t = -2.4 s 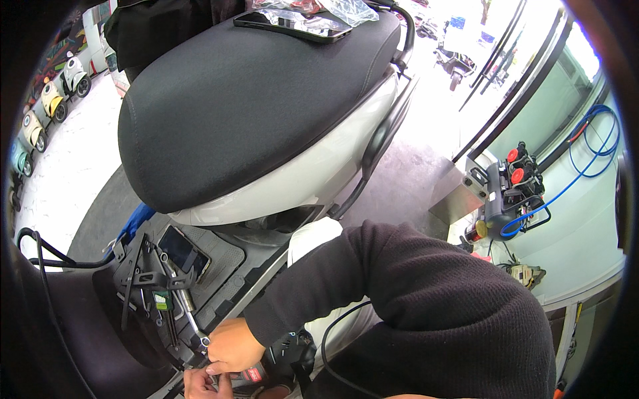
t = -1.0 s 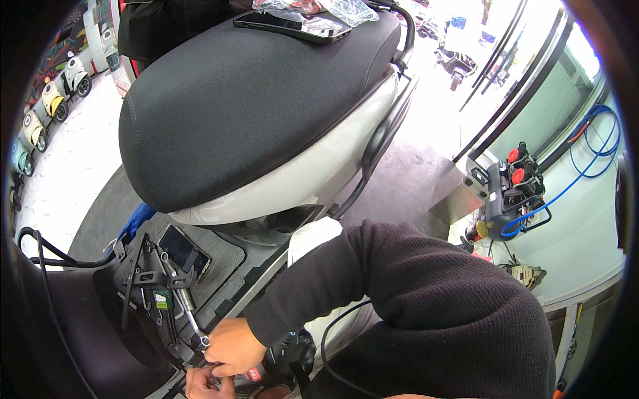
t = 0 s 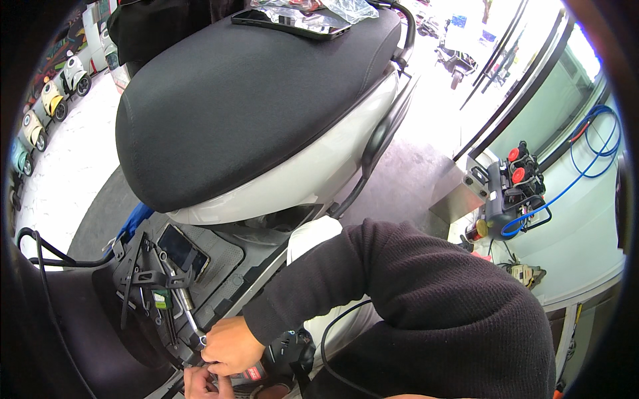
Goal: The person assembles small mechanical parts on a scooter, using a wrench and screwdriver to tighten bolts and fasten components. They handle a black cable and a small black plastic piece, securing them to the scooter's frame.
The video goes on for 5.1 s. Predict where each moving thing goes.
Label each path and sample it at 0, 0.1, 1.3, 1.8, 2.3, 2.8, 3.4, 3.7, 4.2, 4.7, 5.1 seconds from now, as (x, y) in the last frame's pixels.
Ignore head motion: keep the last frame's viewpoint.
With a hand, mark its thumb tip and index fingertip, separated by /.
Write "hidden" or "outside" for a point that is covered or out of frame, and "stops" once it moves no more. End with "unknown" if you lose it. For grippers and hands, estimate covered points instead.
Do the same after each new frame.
long black hex bolt: hidden hidden (187, 332) (191, 341) (200, 344) (200, 341) (187, 332) (174, 331) (198, 356) (207, 366) (203, 357)
red and black cordless driver: (279, 356) (279, 356) (279, 356) (234, 367) (227, 356) stops
silver washer: hidden hidden hidden hidden hidden hidden hidden (236, 343) (197, 362) (209, 356) hidden
left hand: (218, 370)/(210, 368) (220, 370)/(212, 370) (225, 374)/(228, 369) (249, 363)/(254, 370) (258, 370)/(260, 375) (265, 370)/(266, 371) (281, 364)/(281, 364) (237, 349)/(241, 345) (197, 370)/(195, 358) (210, 364)/(208, 357) (209, 359)/(209, 350)
right hand: (217, 371)/(229, 358) (218, 371)/(230, 359) (182, 321)/(199, 314) (188, 332)/(199, 320) (199, 335)/(210, 324) (199, 333)/(208, 323) (190, 325)/(196, 315) (185, 326)/(179, 313) (216, 350)/(196, 344) (237, 366)/(217, 364) (228, 353)/(210, 354)

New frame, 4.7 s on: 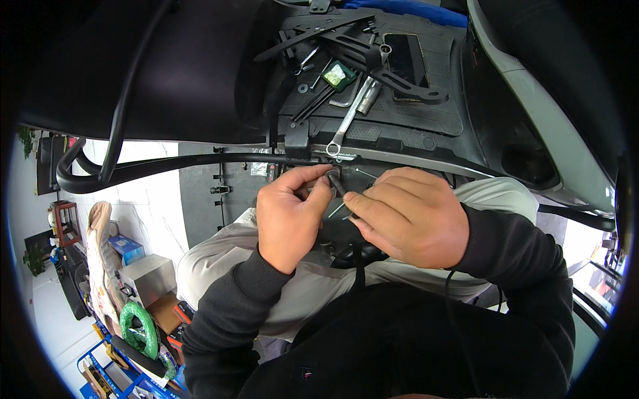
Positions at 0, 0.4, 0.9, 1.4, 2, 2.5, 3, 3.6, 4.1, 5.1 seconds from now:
long black hex bolt: (338, 187) (349, 175) (363, 159) (456, 64) (429, 71) (406, 175) (393, 200) (379, 227) (359, 213) (359, 200)
black slotted metal bracket: hidden hidden hidden (366, 49) (355, 56) (353, 101) (320, 117) (335, 127) (338, 116) (357, 112)
left hand: (326, 182)/(328, 172) (339, 179)/(345, 170) (292, 141)/(302, 139) (361, 53)/(378, 84) (360, 67)/(370, 73) (365, 119)/(371, 127) (343, 129)/(347, 132) (357, 131)/(362, 145) (353, 125)/(356, 134) (370, 242)/(380, 224)
right hand: (370, 220)/(359, 198) (372, 197)/(358, 179) (369, 176)/(360, 151) (483, 65)/(471, 36) (446, 67)/(439, 44) (421, 152)/(395, 124) (378, 206)/(358, 190) (393, 240)/(361, 198) (372, 220)/(349, 180) (377, 194)/(347, 167)

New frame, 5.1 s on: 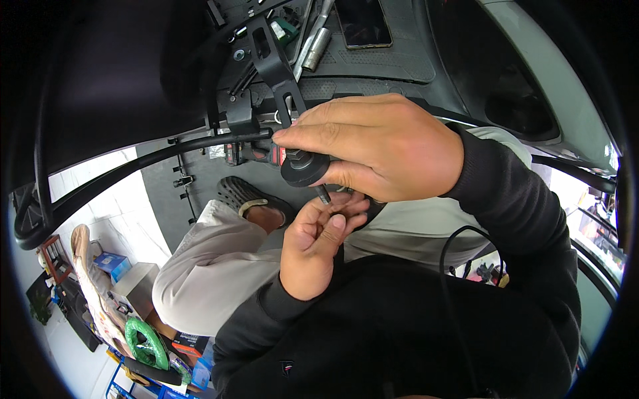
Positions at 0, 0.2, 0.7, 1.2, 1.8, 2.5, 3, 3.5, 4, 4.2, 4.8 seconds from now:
small dark nut: hidden hidden (332, 206) (332, 201) (335, 202) (336, 203) (337, 201) (336, 191) stops
left hand: (340, 219)/(348, 195) (334, 222)/(342, 198) (331, 216)/(335, 187) (331, 209)/(330, 179) (327, 209)/(340, 192) (322, 206)/(351, 192) (325, 207)/(359, 195) (326, 201)/(339, 177) (329, 201)/(337, 182) (327, 202)/(339, 186) (324, 200)/(346, 190)
right hand: (335, 166)/(288, 140) (343, 163)/(291, 139) (345, 162)/(293, 137) (333, 163)/(288, 135) (332, 169)/(287, 138) (332, 164)/(288, 139) (334, 165)/(289, 140) (328, 163)/(288, 138) (328, 163)/(288, 137) (328, 163)/(289, 138) (322, 173)/(287, 135)

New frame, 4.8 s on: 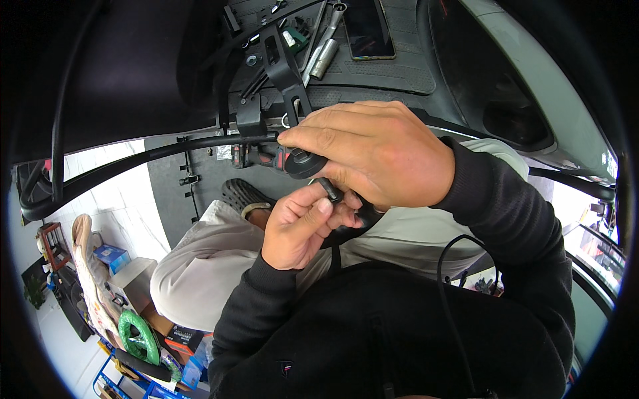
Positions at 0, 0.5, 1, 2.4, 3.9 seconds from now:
small dark nut: (335, 198) (336, 198) (335, 200) (329, 199) (322, 200)
left hand: (326, 201)/(348, 193) (328, 200)/(350, 201) (329, 207)/(335, 202) (324, 207)/(316, 170) (268, 185)/(292, 171)

